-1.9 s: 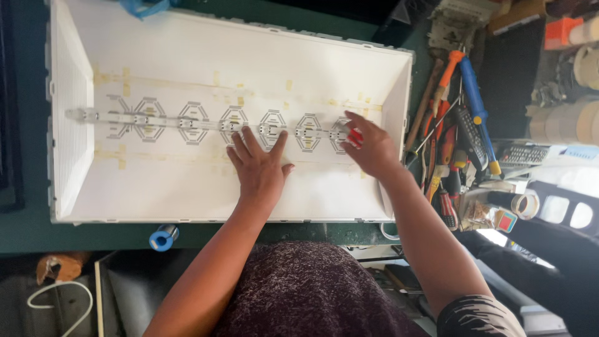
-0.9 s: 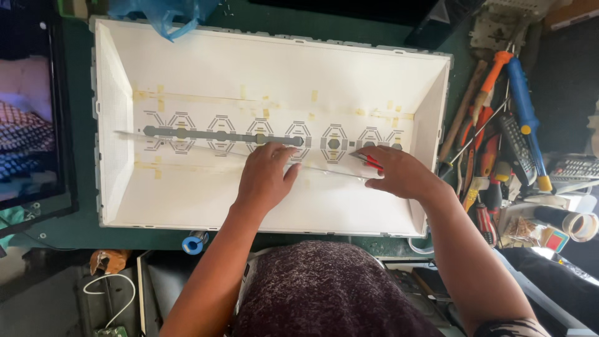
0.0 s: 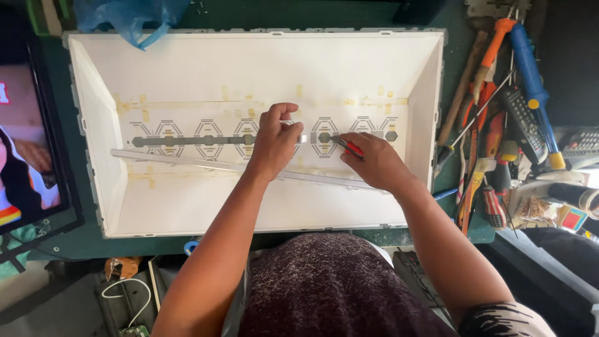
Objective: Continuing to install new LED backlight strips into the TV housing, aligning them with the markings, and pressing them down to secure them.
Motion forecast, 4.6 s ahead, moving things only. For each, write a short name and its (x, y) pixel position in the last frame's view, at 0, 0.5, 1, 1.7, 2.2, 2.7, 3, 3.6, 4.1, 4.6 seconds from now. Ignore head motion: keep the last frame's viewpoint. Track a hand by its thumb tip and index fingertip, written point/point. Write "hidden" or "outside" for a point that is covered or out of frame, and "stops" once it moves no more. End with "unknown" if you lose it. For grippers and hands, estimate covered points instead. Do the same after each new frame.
red utility knife: (355, 149) (347, 145) (352, 140) (349, 137) (350, 137) (352, 135) (355, 132) (353, 140) (350, 142) (349, 143)
left hand: (299, 132)/(294, 116) (301, 146)/(301, 128) (298, 150)/(303, 128) (288, 152)/(286, 127) (297, 147)/(291, 124) (297, 145)/(296, 132) stops
right hand: (344, 159)/(342, 144) (342, 152)/(335, 139) (330, 143)/(320, 138) (331, 139)/(320, 140) (332, 141)/(321, 142) (333, 141)/(321, 142) (338, 142)/(328, 142) (336, 142)/(331, 142) (328, 150)/(319, 149) (331, 149)/(318, 151)

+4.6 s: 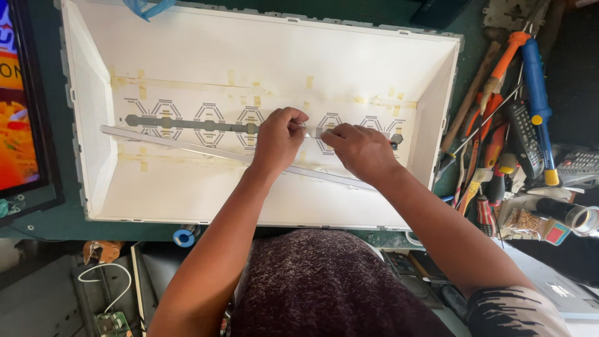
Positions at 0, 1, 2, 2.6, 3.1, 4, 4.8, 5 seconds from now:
red utility knife: (358, 141) (372, 141) (373, 139) (377, 134) (365, 123) (421, 180) (403, 242) (414, 252)
small white piece of tape backing: (308, 133) (308, 133) (309, 133) (308, 133) (309, 132) (223, 266) hidden hidden
left hand: (301, 135)/(304, 126) (301, 136)/(303, 128) (303, 140)/(305, 131) (302, 140)/(305, 132) (304, 137)/(305, 128) (212, 263)/(211, 251) (261, 178)/(271, 162) (264, 178)/(272, 169)
right hand: (338, 146)/(325, 147) (355, 149)/(342, 149) (350, 142)/(346, 139) (356, 140)/(348, 140) (351, 140)/(360, 121) (403, 185)/(408, 180) (382, 250)/(393, 227) (394, 259)/(405, 240)

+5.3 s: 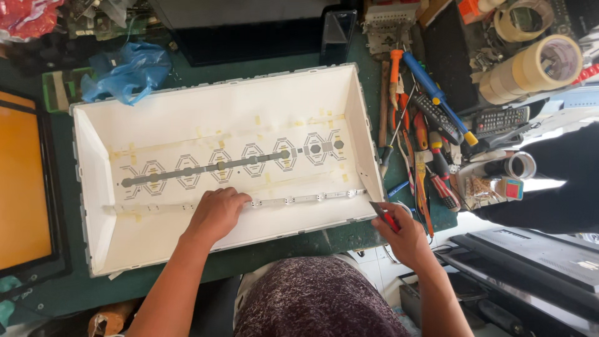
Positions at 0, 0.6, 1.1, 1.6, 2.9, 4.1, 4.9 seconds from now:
long white LED backlight strip: (240, 204) (231, 195) (233, 203) stops
red utility knife: (389, 220) (375, 175) (325, 144) (313, 139) (325, 140) (333, 139) (340, 137)
left hand: (241, 209)/(249, 207) (247, 198)/(249, 187) (262, 160)/(264, 151) (279, 143)/(281, 131) (288, 158)/(282, 145) (293, 159)/(288, 146) (293, 156)/(291, 148)
right hand: (375, 229)/(381, 216) (364, 182)/(367, 173) (319, 151)/(315, 146) (310, 145)/(304, 140) (307, 150)/(304, 148) (318, 148)/(312, 149) (322, 144)/(318, 144)

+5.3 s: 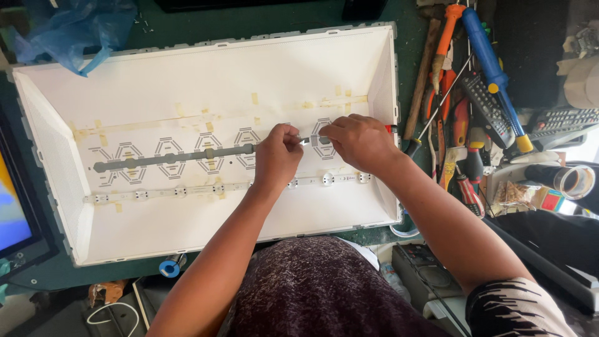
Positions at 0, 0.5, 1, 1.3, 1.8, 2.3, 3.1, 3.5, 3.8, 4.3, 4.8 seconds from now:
right hand: (334, 142)/(330, 141) (332, 148)/(327, 148) (330, 151)/(321, 149) (330, 151)/(321, 150) (330, 149)/(324, 150) (332, 150)/(323, 150) (343, 150)/(332, 152) (346, 149)/(335, 150) (348, 147)/(339, 144) (331, 143)/(326, 142) (330, 143)/(326, 141)

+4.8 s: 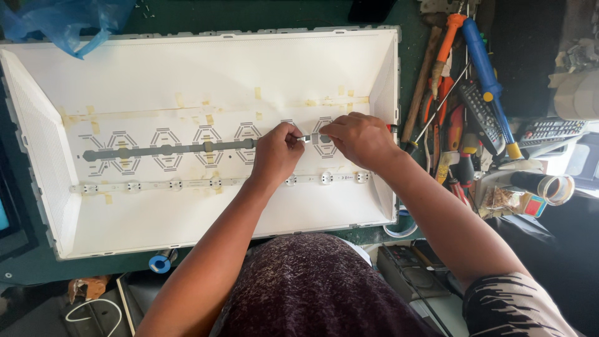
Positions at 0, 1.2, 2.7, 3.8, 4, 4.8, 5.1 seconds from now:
long white LED backlight strip: (225, 183) (225, 183) (225, 183) (239, 186) (238, 180) (224, 150) (220, 152)
red utility knife: (358, 131) (379, 127) (366, 269) (342, 309) (351, 302) (405, 269) (401, 262)
left hand: (302, 149)/(300, 144) (301, 146)/(301, 141) (212, 262)/(218, 249) (201, 203)/(205, 185) (185, 197)/(190, 180) (206, 168)/(212, 151) (210, 166)/(217, 151)
right hand: (334, 141)/(329, 140) (354, 142)/(343, 140) (352, 278)/(349, 261) (329, 314)/(330, 303) (338, 308)/(338, 298) (394, 277)/(390, 268) (390, 271)/(387, 261)

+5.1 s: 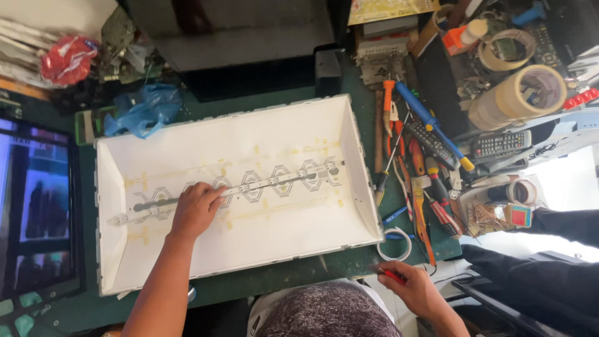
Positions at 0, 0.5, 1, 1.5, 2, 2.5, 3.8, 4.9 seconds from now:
long white LED backlight strip: (228, 193) (216, 199) (219, 194) (226, 193) (223, 196) (225, 193) (232, 189) (233, 195)
red utility knife: (391, 275) (364, 275) (357, 262) (359, 192) (346, 198) (344, 194) (344, 264) (354, 219)
left hand: (221, 206)/(226, 194) (219, 207)/(226, 196) (219, 203)/(226, 193) (162, 212)/(159, 200) (127, 227)/(120, 211) (119, 225)/(118, 215) (116, 223)/(120, 212) (118, 218)/(116, 209)
right hand: (381, 285)/(379, 278) (354, 280)/(354, 270) (347, 268)/(348, 261) (346, 177)/(351, 175) (333, 177)/(340, 174) (332, 175)/(336, 177) (331, 258)/(339, 246) (338, 210)/(344, 197)

